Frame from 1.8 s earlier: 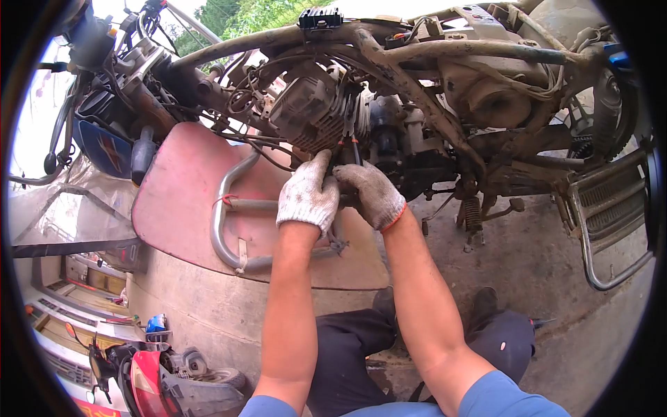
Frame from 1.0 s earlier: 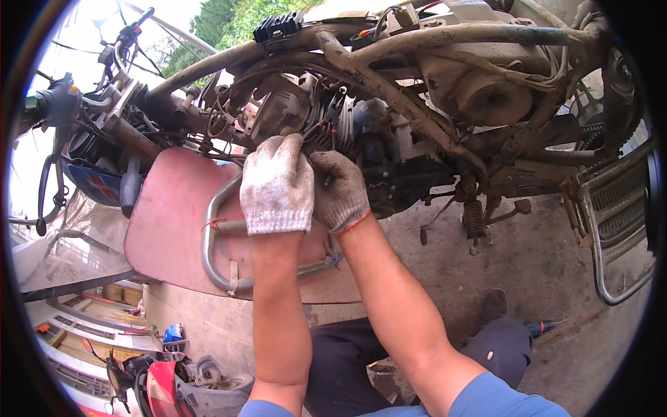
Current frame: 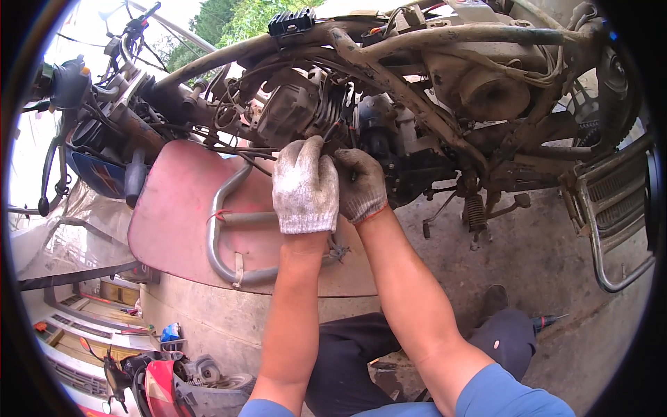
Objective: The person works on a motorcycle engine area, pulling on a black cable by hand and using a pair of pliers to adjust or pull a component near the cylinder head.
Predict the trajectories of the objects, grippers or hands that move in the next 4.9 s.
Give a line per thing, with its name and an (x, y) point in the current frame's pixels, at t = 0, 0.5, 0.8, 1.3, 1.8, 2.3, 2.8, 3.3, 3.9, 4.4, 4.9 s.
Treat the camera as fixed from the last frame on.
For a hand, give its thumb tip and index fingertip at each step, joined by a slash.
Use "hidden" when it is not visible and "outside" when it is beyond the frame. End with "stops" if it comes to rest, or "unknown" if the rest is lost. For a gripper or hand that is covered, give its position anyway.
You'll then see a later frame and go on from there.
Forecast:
black-handled pliers: (340, 125) (333, 115) (348, 129) (320, 107) (341, 128) (330, 124) (322, 122) (343, 134) (327, 124) (327, 134) (328, 127)
left hand: (323, 160)/(316, 141) (302, 141)/(296, 122) (339, 170)/(334, 144) (282, 132)/(276, 111) (326, 164)/(320, 141) (314, 152)/(309, 130) (294, 153)/(293, 134) (333, 175)/(332, 155) (303, 159)/(297, 138) (296, 178)/(295, 158) (292, 164)/(289, 144)
right hand: (324, 166)/(324, 157) (323, 130)/(309, 120) (344, 159)/(335, 152) (304, 128)/(295, 121) (333, 161)/(327, 154) (330, 137)/(318, 131) (317, 145)/(304, 134) (343, 159)/(331, 153) (308, 155)/(298, 157) (308, 170)/(301, 164) (314, 148)/(303, 152)

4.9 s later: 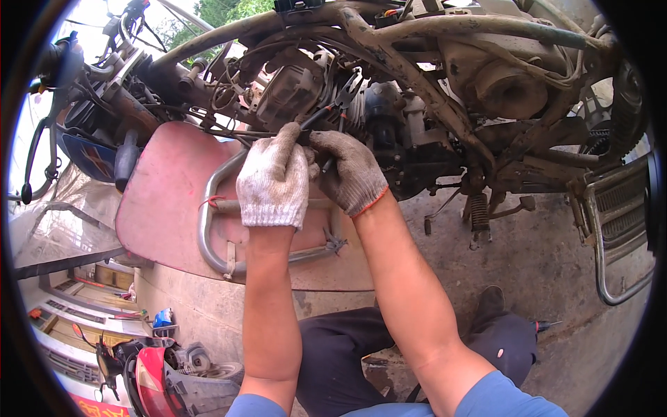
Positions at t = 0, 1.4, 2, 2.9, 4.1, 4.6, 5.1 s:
black-handled pliers: (336, 111) (334, 91) (339, 101) (341, 101) (367, 111) (347, 88) (339, 78)
left hand: (294, 147)/(293, 126) (298, 115)/(301, 90) (310, 136)/(304, 120) (318, 154)/(315, 132) (354, 233)/(352, 220) (362, 241)/(357, 233) (364, 239)/(361, 233)
right hand: (320, 132)/(307, 135) (341, 88)/(319, 82) (333, 127)/(321, 112) (345, 117)/(324, 100) (394, 118)/(358, 104) (361, 94)/(342, 80) (347, 82)/(335, 64)

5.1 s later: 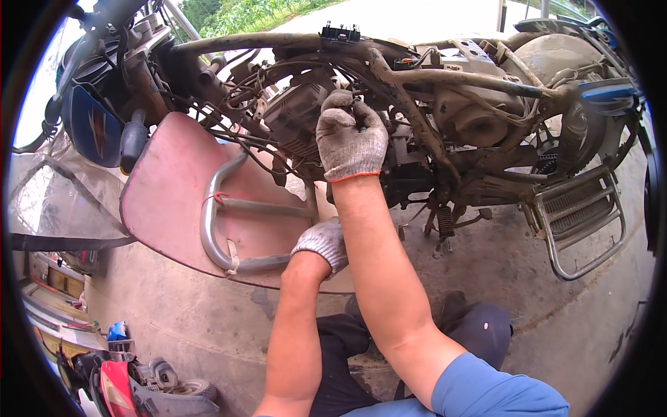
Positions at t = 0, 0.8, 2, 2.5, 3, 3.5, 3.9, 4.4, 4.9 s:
black-handled pliers: (356, 102) (365, 121) (359, 109) (365, 97) (369, 98) (357, 115) (364, 115) stops
left hand: (355, 240)/(348, 237) (350, 243)/(342, 233) (361, 241)/(354, 230) (359, 239)/(351, 234) (361, 238)/(353, 230) (362, 237)/(353, 228) stops
right hand: (362, 107)/(355, 91) (388, 137)/(372, 125) (368, 110)/(352, 94) (367, 103)/(355, 89) (369, 102)/(362, 89) (373, 113)/(360, 98) (381, 134)/(374, 122) (386, 130)/(373, 117) (387, 132)/(373, 120)

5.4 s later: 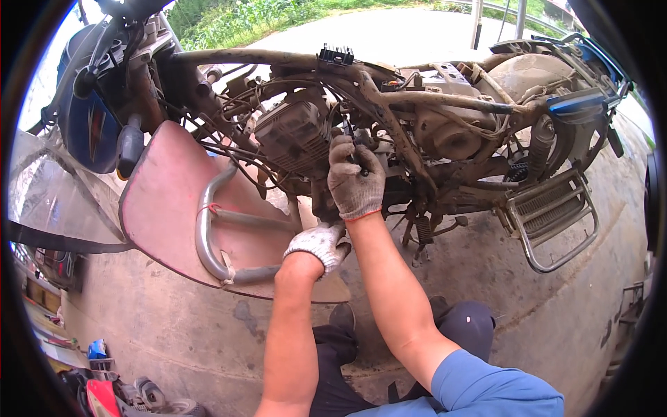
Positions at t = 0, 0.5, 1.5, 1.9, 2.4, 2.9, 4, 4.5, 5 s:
left hand: (346, 243)/(339, 237) (348, 246)/(340, 235) (349, 242)/(340, 236) (352, 243)/(342, 234) (352, 243)/(344, 233) (353, 244)/(345, 233) (354, 247)/(347, 235) (356, 240)/(351, 227) (350, 222)/(348, 215)
right hand: (363, 147)/(349, 134) (365, 144)/(350, 131) (359, 136)/(346, 123) (368, 145)/(353, 134) (361, 143)/(348, 129) (359, 140)/(346, 128) (351, 130)/(342, 122) (371, 138)/(354, 123) (372, 144)/(357, 136)

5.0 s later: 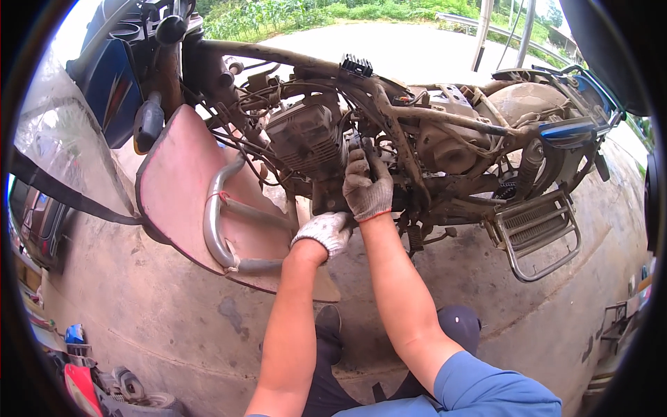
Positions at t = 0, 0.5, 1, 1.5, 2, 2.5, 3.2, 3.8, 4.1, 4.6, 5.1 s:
left hand: (350, 224)/(346, 218) (376, 167)/(378, 161) (349, 169)/(354, 162) (348, 171)/(353, 164) (341, 175)/(347, 169) stops
right hand: (376, 153)/(363, 145) (358, 168)/(364, 167) (361, 145)/(368, 150) (374, 166)/(378, 171) (374, 168)/(373, 170) (364, 158)/(367, 168) (375, 161)/(379, 170) (372, 165)/(378, 173) (363, 160)/(369, 170) (368, 161)/(373, 171) (363, 155)/(367, 164)

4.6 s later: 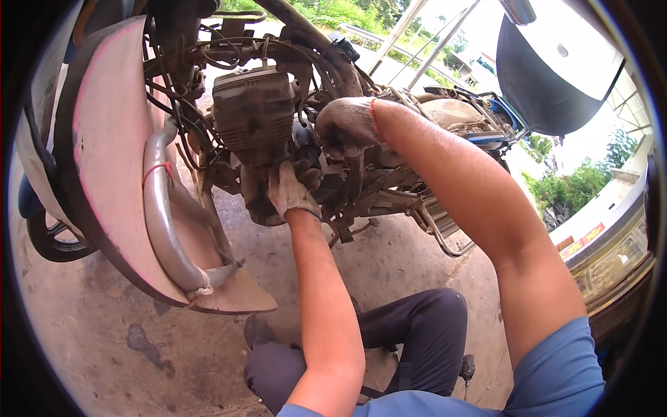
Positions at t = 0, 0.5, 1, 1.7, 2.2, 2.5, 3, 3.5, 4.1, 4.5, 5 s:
black-handled pliers: (310, 123) (309, 122) (307, 124) (320, 135) (323, 134) (305, 125) stops
left hand: (284, 163)/(288, 157) (283, 162)/(286, 157) (285, 161)/(286, 157) (283, 161)/(285, 156) (283, 160)/(283, 156) (298, 143)/(301, 136) (302, 125)/(319, 132) (273, 144)/(283, 151) (275, 146)/(284, 152) stops
right hand: (326, 148)/(330, 158) (320, 141)/(324, 151) (325, 149)/(329, 155) (324, 161)/(327, 166) (324, 163)/(331, 169) (315, 148)/(324, 158) (315, 141)/(322, 155) (321, 140)/(325, 149) (322, 146)/(327, 156) (328, 147)/(329, 151) (327, 153)/(329, 156)

